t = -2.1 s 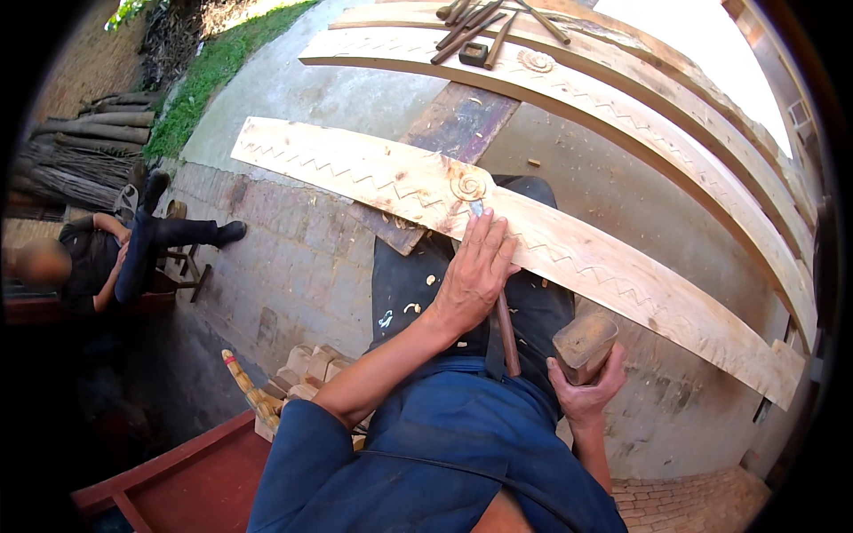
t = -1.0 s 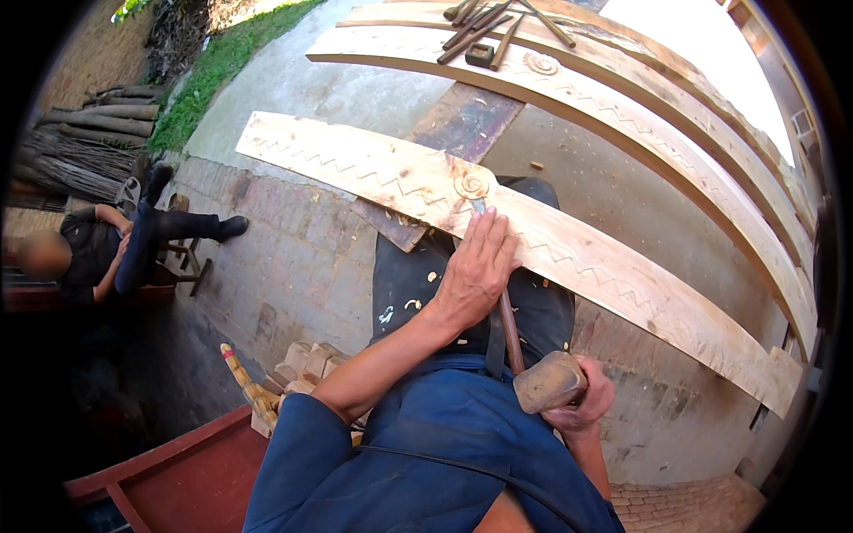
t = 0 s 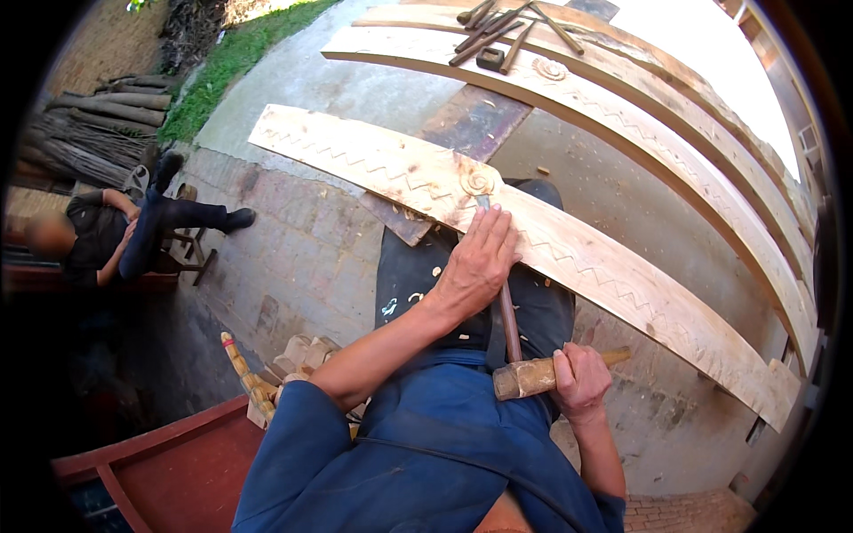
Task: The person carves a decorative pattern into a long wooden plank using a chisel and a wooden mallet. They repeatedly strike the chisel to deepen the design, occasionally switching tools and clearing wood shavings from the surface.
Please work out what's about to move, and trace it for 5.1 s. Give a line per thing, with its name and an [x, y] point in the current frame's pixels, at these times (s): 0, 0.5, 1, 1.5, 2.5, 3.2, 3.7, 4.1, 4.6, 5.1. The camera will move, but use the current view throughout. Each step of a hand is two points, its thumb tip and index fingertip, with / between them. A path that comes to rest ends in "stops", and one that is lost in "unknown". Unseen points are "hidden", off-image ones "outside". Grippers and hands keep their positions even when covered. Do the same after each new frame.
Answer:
wooden mallet: [544, 376] [545, 399] [548, 373] [543, 392] [536, 403] [586, 334] [638, 313] [645, 323] [641, 288] [641, 288]
chisel with reddish-brown handle: [504, 288] [504, 287] [505, 285] [502, 290] [500, 287] [457, 215] [517, 296] [518, 279] [511, 279] [574, 285]
left hand: [516, 256]/[515, 227] [518, 252]/[515, 226] [515, 251]/[513, 225] [514, 258]/[515, 232] [505, 246]/[511, 227] [441, 191]/[438, 171] [539, 292]/[539, 263] [550, 273]/[543, 254] [532, 273]/[531, 255] [499, 240]/[495, 208]
right hand: [544, 361]/[559, 355] [540, 369]/[560, 370] [549, 367]/[559, 364] [537, 374]/[559, 368] [543, 367]/[550, 366] [560, 343]/[606, 314] [606, 325]/[644, 305] [627, 342]/[662, 298] [591, 318]/[609, 280] [567, 326]/[574, 296]

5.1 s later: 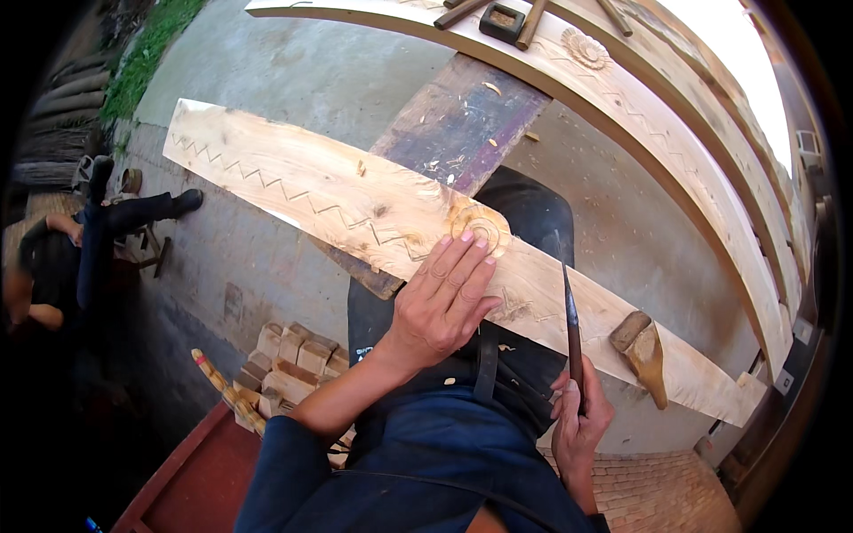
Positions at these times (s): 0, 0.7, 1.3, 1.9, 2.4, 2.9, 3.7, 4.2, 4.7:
chisel with reddish-brown handle: [574, 340] [513, 338] [509, 337] [507, 338] [534, 333] [510, 329] [519, 327] [528, 325] [544, 311]
left hand: [496, 298]/[497, 265] [507, 310]/[514, 295] [504, 304]/[515, 290] [488, 296]/[512, 284] [500, 305]/[513, 294] [497, 302]/[506, 281] [501, 294]/[508, 276] stops
right hand: [561, 386]/[573, 353] [523, 414]/[533, 369] [513, 411]/[523, 364] [508, 410]/[521, 365] [531, 409]/[543, 366] [523, 404]/[529, 361] [541, 393]/[543, 351] [556, 391]/[555, 350] [583, 364]/[571, 328]

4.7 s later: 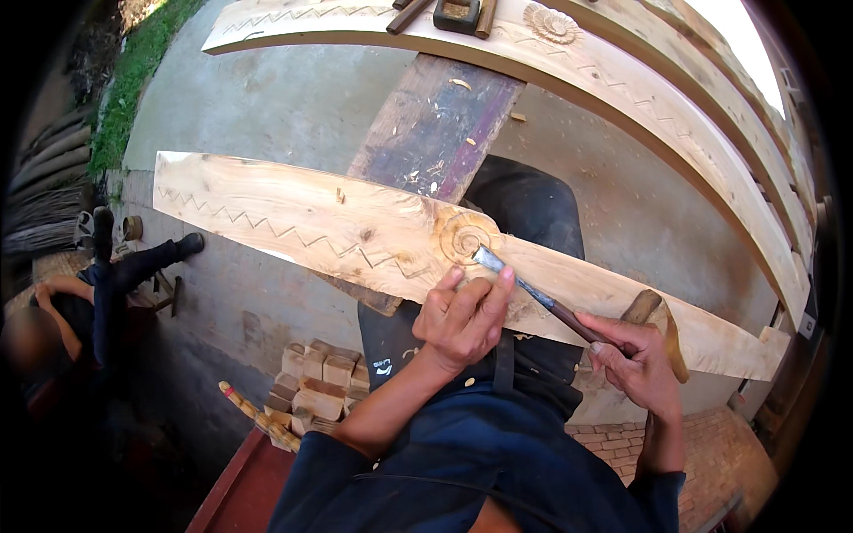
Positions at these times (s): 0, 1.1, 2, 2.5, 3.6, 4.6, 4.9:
chisel with reddish-brown handle: [549, 304] [572, 290] [549, 77] [543, 4] [552, 17] stops
gouge with long brown handle: [411, 13] [411, 13] [411, 13] [411, 13] [411, 13] outside outside
left hand: [496, 288]/[508, 270] [535, 378]/[546, 359] [540, 78]/[543, 63] [548, 17]/[543, 17] outside [408, 4]/[394, 12] [411, 7]/[395, 12]
right hand: [595, 353]/[579, 317] [592, 357]/[587, 327] [612, 315]/[628, 292] [651, 317]/[664, 295] [662, 305]/[667, 289] stops

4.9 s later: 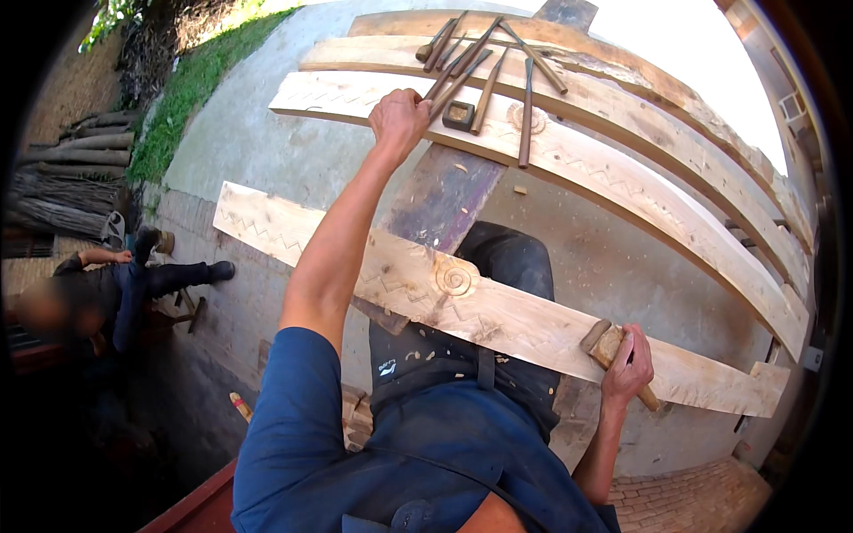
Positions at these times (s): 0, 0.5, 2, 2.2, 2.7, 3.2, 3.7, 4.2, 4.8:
wooden mallet: [616, 358] [616, 358] [616, 358] [616, 358] [616, 358] [618, 361] [653, 346] [651, 283] [638, 194]
gouge with long brown handle: [454, 88] [454, 92] [368, 104] [396, 76] [433, 53] [475, 154] [568, 240] [543, 223] [538, 214]
left hand: [429, 104]/[419, 106] [427, 106]/[415, 107] [340, 73]/[341, 77] [369, 50]/[372, 53] [440, 41]/[428, 44] [473, 137]/[497, 152] [578, 244]/[565, 225] [556, 219]/[539, 209] [545, 210]/[531, 201]
right hand: [631, 339]/[628, 330] [629, 339]/[626, 331] [628, 341]/[626, 338] [629, 341]/[627, 337] [628, 343]/[625, 337] [598, 372]/[634, 334] [649, 332]/[663, 315] [653, 260]/[649, 247] [623, 188]/[631, 172]

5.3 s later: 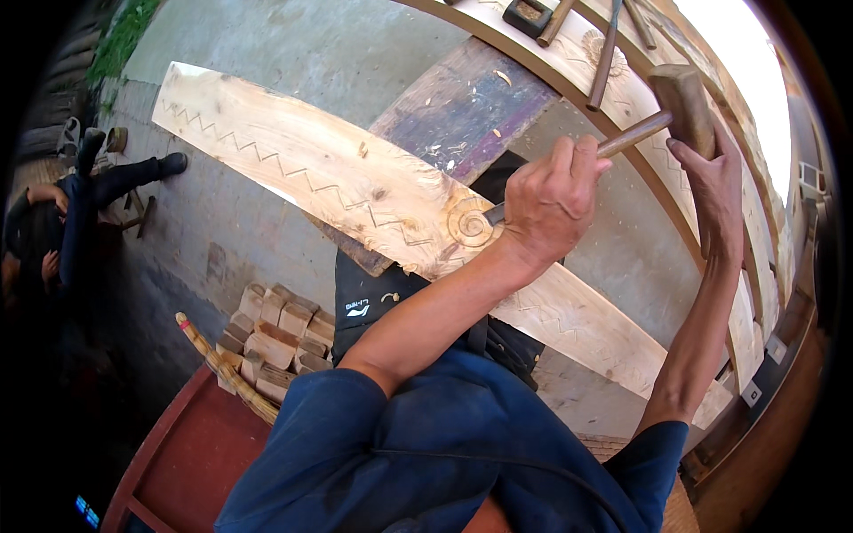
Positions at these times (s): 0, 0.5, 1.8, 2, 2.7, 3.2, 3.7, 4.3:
wooden mallet: [692, 133] [680, 128] [689, 144] [696, 141] [698, 174] [700, 151] [688, 87] [661, 68]
gouge with long brown handle: [581, 163] [573, 160] [582, 171] [581, 170] [592, 186] [585, 157] [572, 140] [564, 139]
left hand: [601, 163]/[589, 148] [596, 163]/[584, 147] [600, 171]/[591, 157] [598, 170]/[589, 160] [618, 192]/[607, 169] [604, 163]/[595, 136] [582, 146]/[572, 111] [574, 142]/[570, 112]
right hand: [672, 137]/[690, 108] [663, 136]/[679, 109] [673, 155]/[690, 124] [671, 154]/[688, 122] [679, 169]/[692, 144] [676, 146]/[693, 123] [665, 92]/[680, 72] [651, 88]/[669, 53]

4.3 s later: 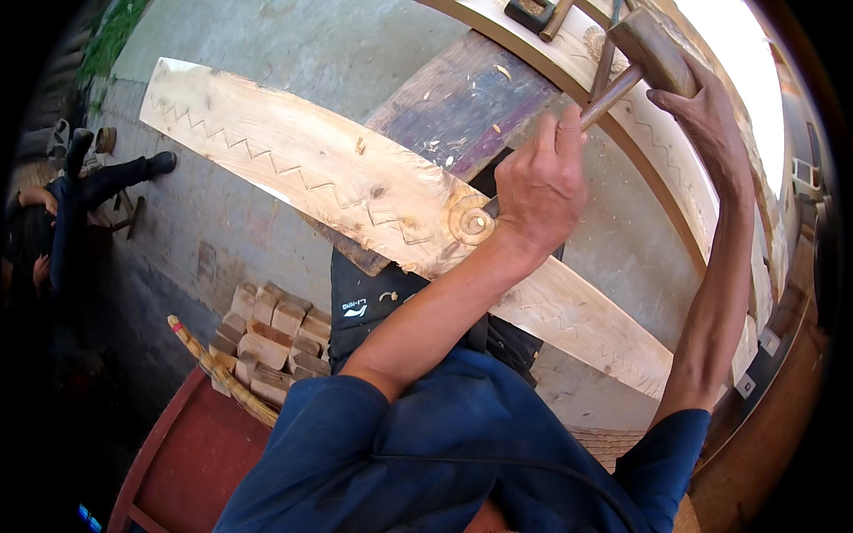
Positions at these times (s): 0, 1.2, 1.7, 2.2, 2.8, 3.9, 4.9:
wooden mallet: [662, 67] [665, 74] [671, 306] [660, 310] [687, 289] [667, 291] [658, 302]
gouge with long brown handle: [566, 136] [569, 144] [594, 247] [595, 232] [593, 228] [575, 244] [591, 251]
left hand: [576, 139]/[573, 108] [583, 157]/[581, 126] [607, 260]/[627, 233] [605, 245]/[620, 216] [605, 241]/[612, 218] [596, 256]/[606, 234] [601, 266]/[611, 243]
right hand: [653, 87]/[670, 52] [654, 101]/[666, 69] [683, 285]/[681, 270] [665, 294]/[668, 277] [680, 272]/[693, 258] [655, 287]/[671, 275] [647, 289]/[658, 285]

